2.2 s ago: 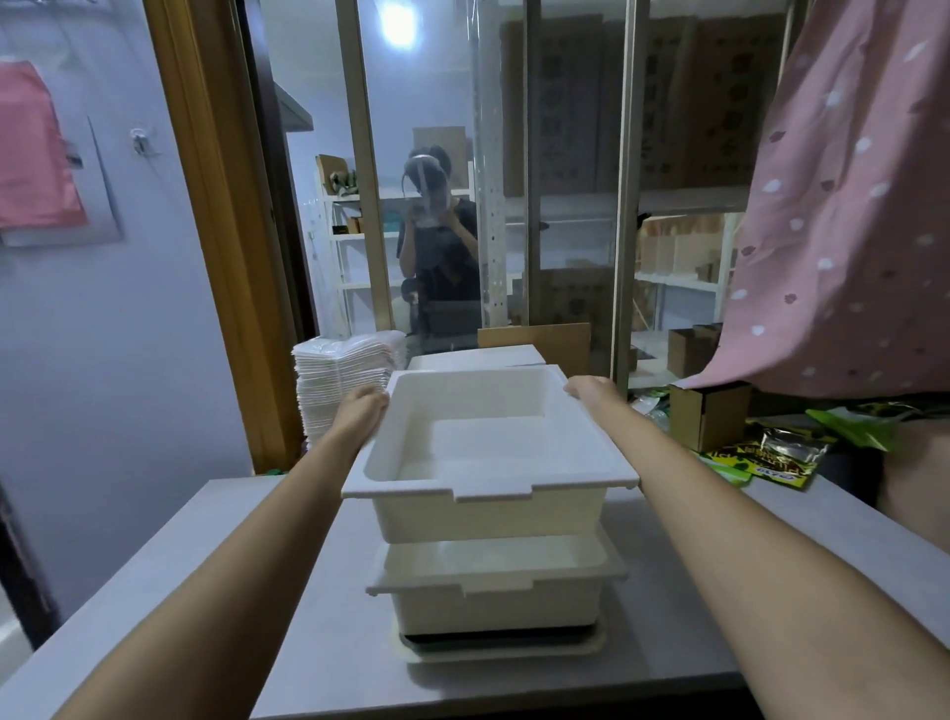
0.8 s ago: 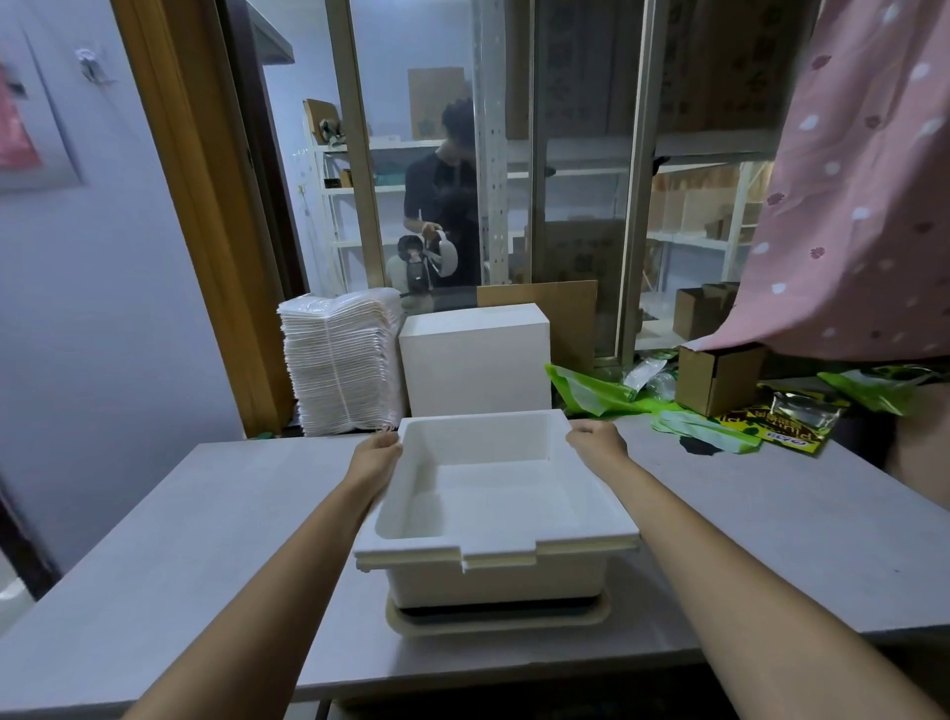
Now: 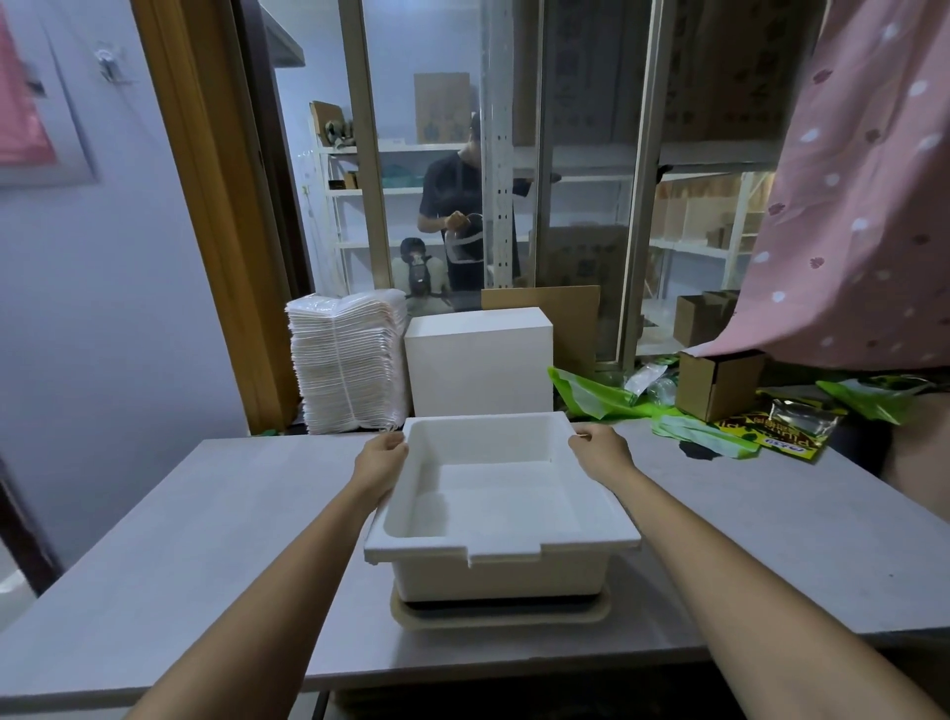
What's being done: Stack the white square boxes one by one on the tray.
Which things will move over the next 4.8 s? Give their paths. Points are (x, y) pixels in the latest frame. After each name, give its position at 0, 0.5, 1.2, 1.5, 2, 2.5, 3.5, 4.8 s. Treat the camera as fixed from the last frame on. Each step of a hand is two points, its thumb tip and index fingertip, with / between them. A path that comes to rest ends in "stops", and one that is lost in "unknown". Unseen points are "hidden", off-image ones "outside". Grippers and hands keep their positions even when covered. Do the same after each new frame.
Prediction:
white square plastic box: hidden hidden outside outside outside outside outside (496, 368)
left hand: (403, 447)/(408, 436) (314, 404)/(328, 408) outside outside outside outside outside (397, 320)/(389, 320)
right hand: (574, 441)/(567, 441) (510, 412)/(510, 417) outside outside outside outside outside (591, 336)/(599, 310)

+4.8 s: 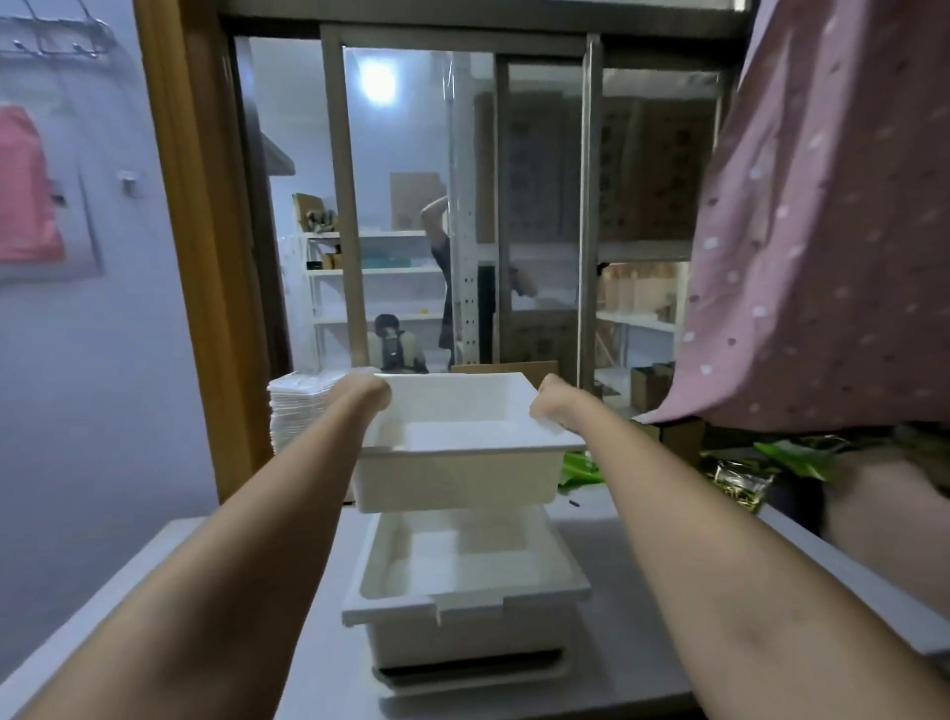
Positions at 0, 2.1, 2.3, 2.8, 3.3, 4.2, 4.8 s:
white square plastic box: (462, 438) (437, 462) (440, 459) (459, 439) (439, 424) (460, 489) (460, 512)
left hand: (375, 398)/(367, 398) (339, 416)/(334, 425) (331, 402)/(341, 422) (267, 453)/(311, 464) (385, 398)/(382, 433) (369, 451)/(374, 451) (372, 479)/(373, 484)
right hand: (541, 409)/(548, 386) (527, 391)/(520, 418) (535, 395)/(528, 418) (557, 393)/(547, 412) (526, 395)/(512, 422) (528, 451)/(531, 457) (542, 474)/(552, 469)

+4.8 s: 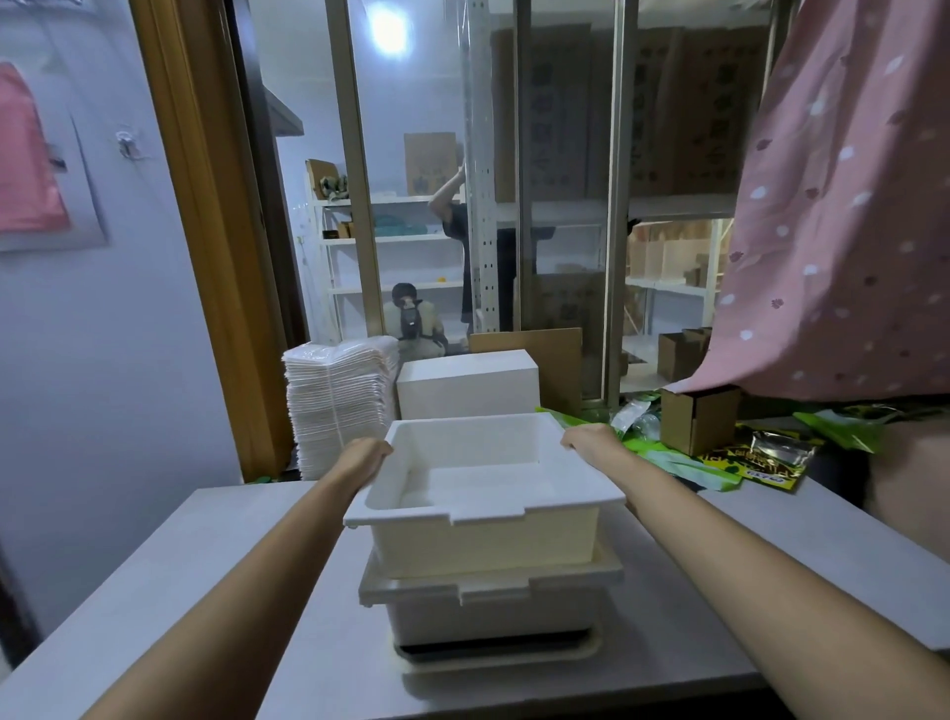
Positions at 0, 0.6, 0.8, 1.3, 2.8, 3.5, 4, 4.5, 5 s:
white square plastic box: (481, 487) (477, 503) (480, 513) (483, 529) (488, 544) stops
left hand: (388, 452)/(391, 457) (389, 485)/(396, 483) (398, 490)/(401, 486) (394, 498)/(402, 500) outside outside outside outside outside
right hand: (569, 447)/(580, 442) (562, 464)/(569, 461) (559, 474)/(555, 472) (563, 490)/(558, 487) outside outside outside outside outside

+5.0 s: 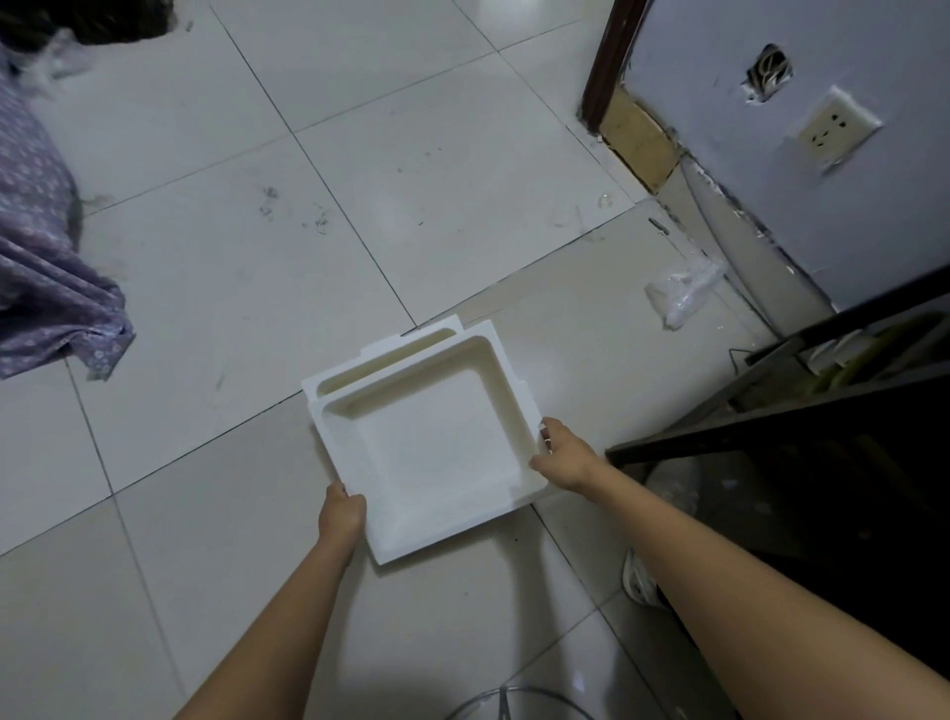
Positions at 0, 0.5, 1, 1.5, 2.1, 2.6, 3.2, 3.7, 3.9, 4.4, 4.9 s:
white square plastic box: (433, 442) (432, 438) (379, 300) hidden hidden hidden hidden hidden hidden hidden hidden
left hand: (355, 505)/(350, 491) (330, 482)/(325, 471) (200, 330)/(188, 320) unknown
right hand: (537, 459)/(541, 431) (556, 440)/(558, 410) (593, 309)/(585, 247) unknown

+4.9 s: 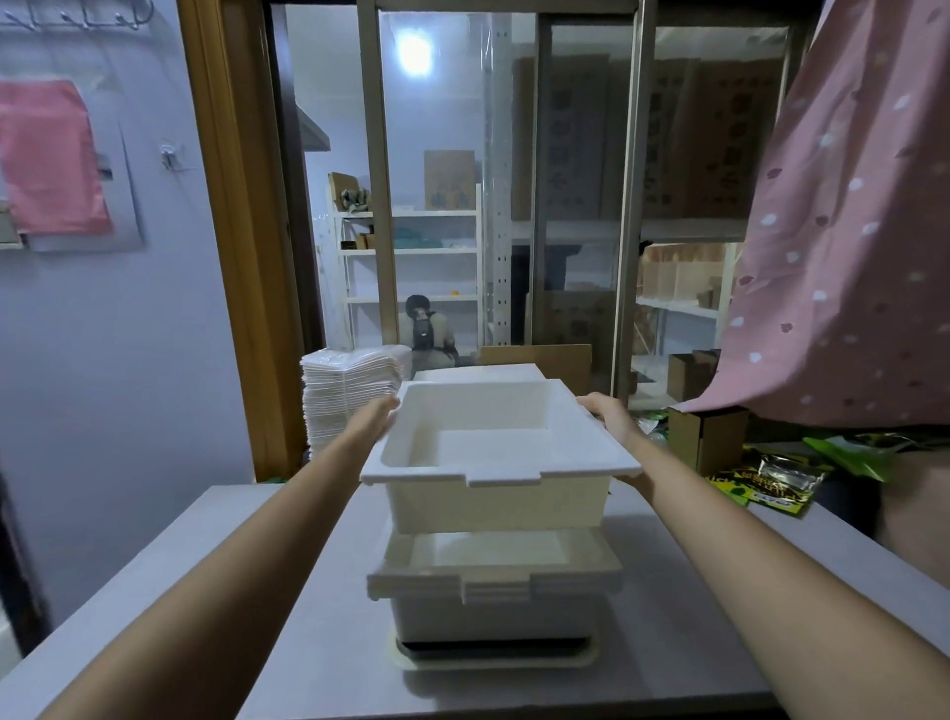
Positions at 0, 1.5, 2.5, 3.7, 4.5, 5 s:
white square plastic box: (494, 450) (490, 504) (490, 526) stops
left hand: (400, 405)/(401, 412) (401, 477)/(403, 479) (402, 496)/(413, 489) (397, 490)/(406, 480) (370, 462)/(371, 465) outside
right hand: (580, 405)/(586, 416) (560, 467)/(561, 473) (568, 494)/(564, 487) (562, 491)/(561, 485) (537, 460)/(546, 476) (127, 547)/(158, 542)

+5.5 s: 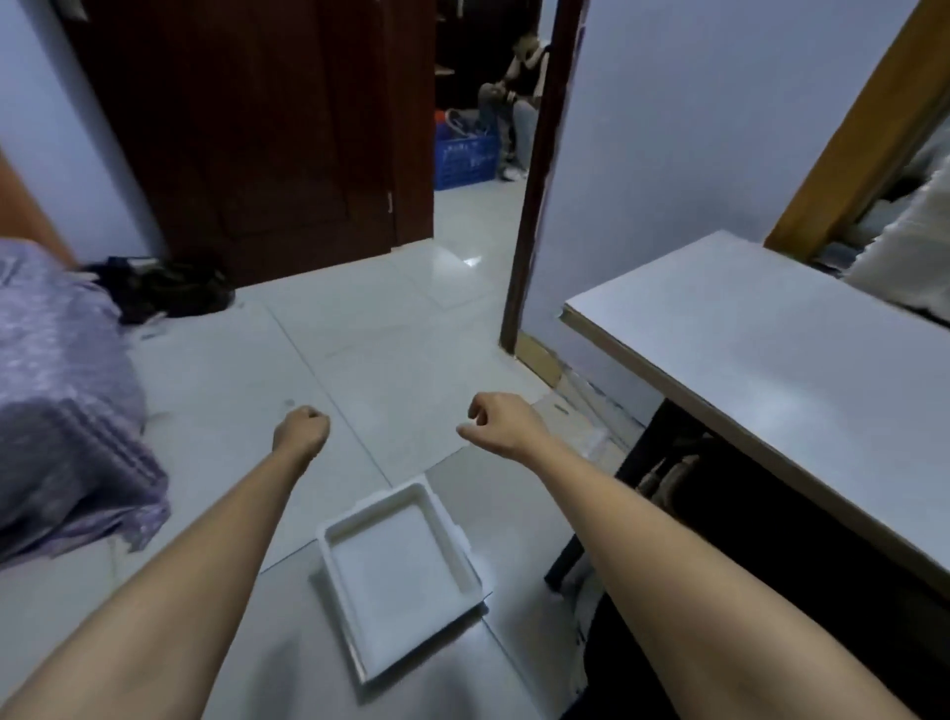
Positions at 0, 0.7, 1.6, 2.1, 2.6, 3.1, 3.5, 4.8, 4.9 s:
white square plastic box: (401, 576) (401, 576) (410, 531) (394, 442) (454, 279) (913, 107) outside outside outside
left hand: (318, 429)/(320, 437) (329, 582)/(329, 583) (353, 596)/(346, 587) (319, 471)/(312, 472) (332, 260)/(327, 263) (673, 63)/(650, 72) outside outside outside
right hand: (459, 427)/(470, 421) (453, 547)/(464, 524) (476, 548)/(470, 543) (463, 437)/(461, 427) (546, 284)/(540, 282) outside outside unknown

